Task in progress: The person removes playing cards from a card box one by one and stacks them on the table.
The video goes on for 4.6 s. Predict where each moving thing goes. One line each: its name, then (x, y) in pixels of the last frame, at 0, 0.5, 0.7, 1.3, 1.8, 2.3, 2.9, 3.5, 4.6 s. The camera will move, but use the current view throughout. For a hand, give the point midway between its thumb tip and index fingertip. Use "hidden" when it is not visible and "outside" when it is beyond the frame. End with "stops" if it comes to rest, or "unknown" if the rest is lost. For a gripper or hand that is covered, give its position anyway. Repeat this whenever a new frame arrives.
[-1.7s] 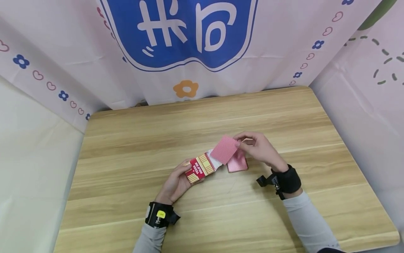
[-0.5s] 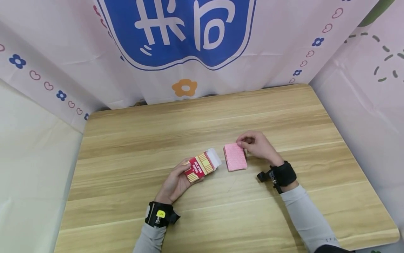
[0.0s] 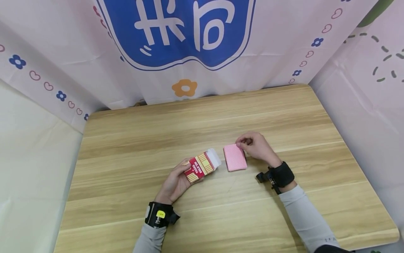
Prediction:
pink-backed playing card: hidden hidden hidden hidden hidden (212, 163) (214, 158) (220, 151) (235, 153)
right hand: (232, 144) (231, 143) (230, 143) (215, 152) (208, 161) (208, 165) (214, 157) (224, 144) (231, 140)

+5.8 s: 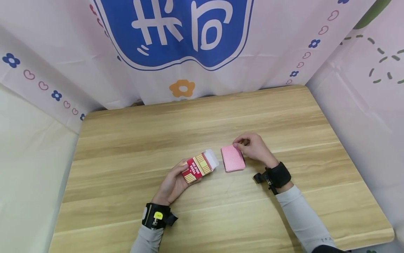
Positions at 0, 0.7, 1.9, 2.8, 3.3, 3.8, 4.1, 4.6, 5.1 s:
pink-backed playing card: (233, 158) (233, 158) hidden (232, 149) stops
right hand: (229, 145) (229, 145) (206, 160) (204, 167) (204, 166) (204, 167) (205, 166) (210, 159) (214, 154)

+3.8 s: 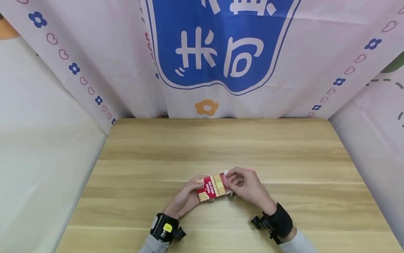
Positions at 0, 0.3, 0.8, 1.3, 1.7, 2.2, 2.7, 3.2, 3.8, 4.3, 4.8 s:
pink-backed playing card: (223, 181) (224, 181) (228, 180) (230, 180) (234, 175) (247, 176) (252, 182) (251, 184) (251, 184) (250, 188) (250, 188)
right hand: (221, 182) (222, 182) (228, 176) (232, 172) (237, 167) (246, 163) (247, 167) (246, 168) (245, 168) (245, 166) (240, 163)

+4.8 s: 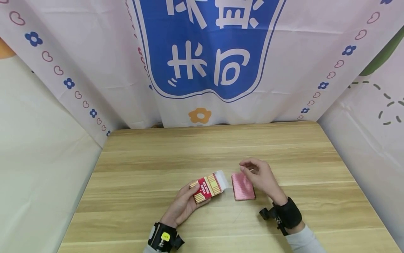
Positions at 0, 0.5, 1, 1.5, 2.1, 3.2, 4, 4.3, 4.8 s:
pink-backed playing card: hidden hidden hidden hidden hidden (229, 174) (239, 174) (245, 180) (244, 184)
right hand: (235, 167) (221, 178) (217, 184) (218, 184) (218, 184) (233, 169) (240, 165) (242, 167) (239, 171)

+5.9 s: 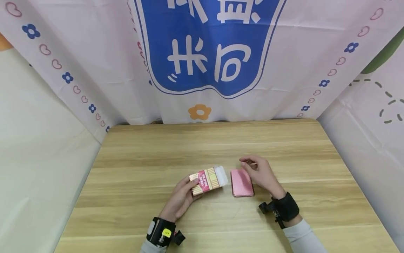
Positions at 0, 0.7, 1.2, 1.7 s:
right hand: (235, 163) (207, 173) (206, 177) (204, 183)

